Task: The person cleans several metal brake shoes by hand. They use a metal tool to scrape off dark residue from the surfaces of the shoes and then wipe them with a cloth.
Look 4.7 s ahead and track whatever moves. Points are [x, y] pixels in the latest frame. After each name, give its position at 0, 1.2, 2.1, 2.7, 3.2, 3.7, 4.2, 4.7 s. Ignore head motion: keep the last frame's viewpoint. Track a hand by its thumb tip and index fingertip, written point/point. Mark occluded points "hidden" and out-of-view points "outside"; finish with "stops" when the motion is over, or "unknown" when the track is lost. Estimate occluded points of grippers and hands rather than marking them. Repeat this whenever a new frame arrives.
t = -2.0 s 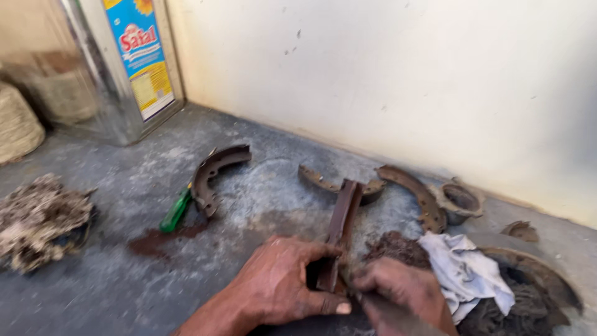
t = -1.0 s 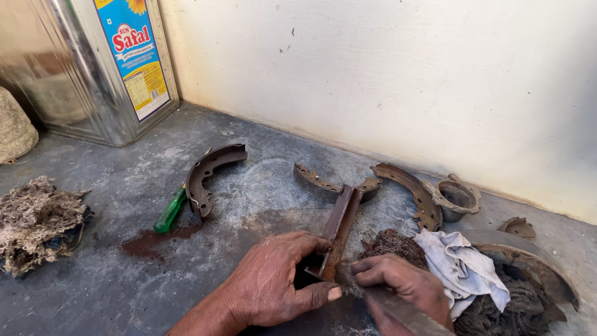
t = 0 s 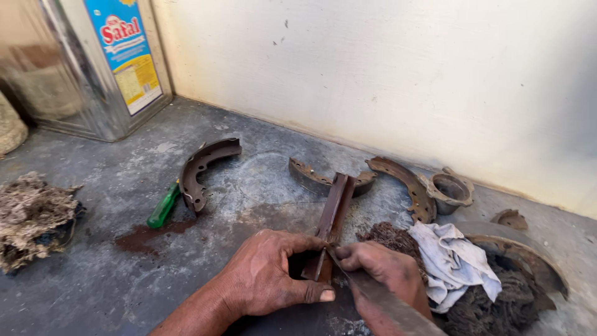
long flat metal scraper blade: [390, 301] [467, 286] [462, 287] [441, 305] [457, 271] [460, 283] [460, 284] [463, 287]
right hand: [351, 278]/[352, 270] [354, 232]/[351, 227] [350, 254]/[342, 246] [347, 256]/[337, 252] [353, 248]/[345, 249] [353, 255]/[341, 257] [363, 253]/[351, 256] [359, 253]/[350, 261]

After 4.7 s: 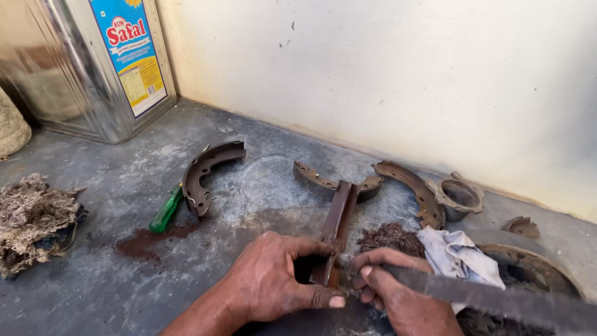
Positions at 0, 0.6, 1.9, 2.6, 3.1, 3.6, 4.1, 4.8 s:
long flat metal scraper blade: [476, 295] [477, 290] [482, 291] [477, 288] [481, 288] [477, 288] [483, 284] [470, 268]
left hand: [341, 308]/[332, 257] [341, 303]/[327, 257] [339, 297]/[331, 258] [332, 294]/[325, 257] [331, 291]/[322, 252] [332, 286]/[324, 254] [334, 280]/[321, 245] [330, 261]/[315, 244]
right hand: [368, 256]/[358, 264] [367, 257]/[356, 258] [366, 253]/[358, 259] [367, 257]/[357, 265] [363, 268]/[355, 275] [369, 257]/[361, 246] [380, 245]/[370, 241] [372, 230]/[364, 227]

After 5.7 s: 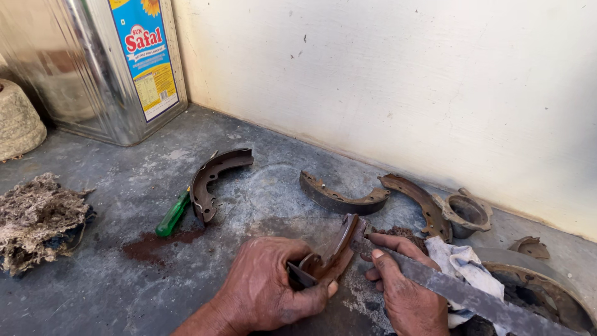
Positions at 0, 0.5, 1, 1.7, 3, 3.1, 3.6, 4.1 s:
long flat metal scraper blade: [462, 294] [453, 294] [445, 305] [465, 301] [464, 306] [479, 301] [470, 306] [458, 299]
left hand: [329, 291]/[303, 277] [333, 289]/[311, 272] [341, 293]/[320, 273] [339, 296]/[321, 271] [333, 294]/[314, 277] [333, 291]/[320, 269] [331, 292]/[316, 268] [324, 288]/[313, 261]
right hand: [380, 246]/[374, 242] [378, 253]/[373, 246] [372, 258]/[368, 254] [379, 258]/[371, 254] [377, 261]/[368, 263] [377, 264]/[367, 265] [381, 262]/[374, 258] [390, 257]/[382, 252]

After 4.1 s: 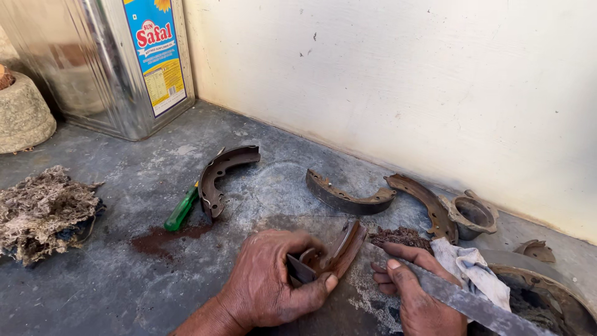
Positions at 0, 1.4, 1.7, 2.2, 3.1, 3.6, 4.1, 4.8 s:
rusty curved brake shoe: [340, 259] [336, 259] [330, 271] [328, 274] [328, 276] [326, 275] [336, 249] [337, 260]
long flat metal scraper blade: [462, 299] [459, 298] [430, 302] [448, 293] [428, 297] [438, 295] [435, 297] [441, 301]
left hand: [330, 285]/[318, 258] [329, 268]/[307, 258] [322, 261]/[305, 245] [320, 241]/[315, 240] [326, 248]/[313, 254] [328, 244]/[308, 248] [373, 252]/[330, 258] [370, 272]/[337, 268]
right hand: [394, 255]/[386, 251] [379, 254]/[372, 250] [373, 263]/[364, 261] [390, 251]/[386, 241] [369, 258]/[366, 249] [383, 259]/[376, 253] [374, 251]/[377, 245] [375, 255]/[374, 245]

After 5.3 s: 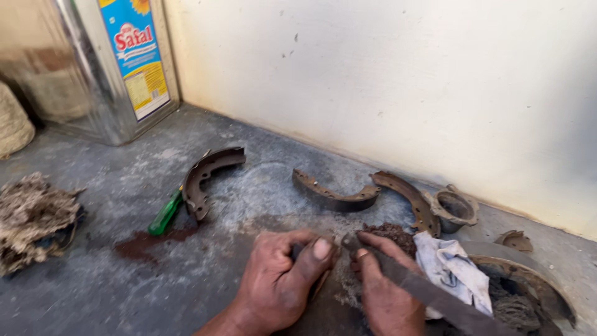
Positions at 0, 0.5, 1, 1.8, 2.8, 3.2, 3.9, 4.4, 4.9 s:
rusty curved brake shoe: [319, 278] [303, 255] [298, 255] [302, 257] stops
long flat metal scraper blade: [429, 292] [425, 291] [429, 287] [437, 289] [429, 287] [420, 287] [416, 291] [419, 290] [435, 293]
left hand: [327, 240]/[325, 263] [331, 241]/[332, 257] [327, 237]/[320, 268] [330, 244]/[338, 258] [326, 241]/[333, 265] [330, 242]/[332, 268] [332, 244]/[334, 265] stops

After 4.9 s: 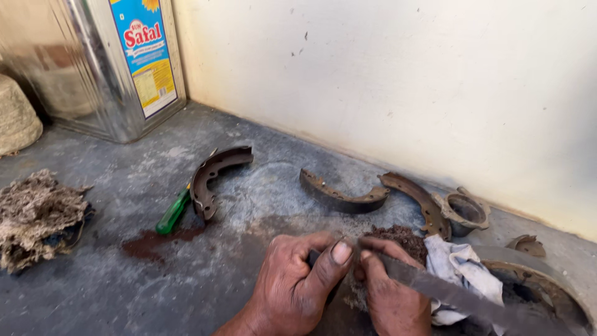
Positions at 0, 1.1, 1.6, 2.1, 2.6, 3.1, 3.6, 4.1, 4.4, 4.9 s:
rusty curved brake shoe: [315, 259] [317, 259] [316, 260] [316, 258] [314, 253] [313, 253] [315, 255] [320, 266] [309, 260] [284, 256]
long flat metal scraper blade: [448, 294] [408, 296] [412, 298] [404, 299] [411, 301] [416, 300] [451, 290] [466, 262] [480, 258] [460, 264]
left hand: [345, 244]/[349, 262] [347, 244]/[349, 263] [348, 247]/[347, 261] [348, 241]/[351, 264] [344, 238]/[346, 261] [340, 237]/[348, 259] [343, 240]/[340, 269] [327, 221]/[320, 257] [307, 205]/[318, 239] [263, 178]/[283, 203]
right hand: [365, 246]/[359, 244] [359, 254]/[366, 242] [355, 254]/[358, 245] [364, 259]/[364, 244] [360, 265]/[361, 248] [361, 261]/[361, 248] [390, 253]/[387, 247] [387, 245]/[389, 243] [388, 243]/[395, 244] [387, 239]/[387, 250]

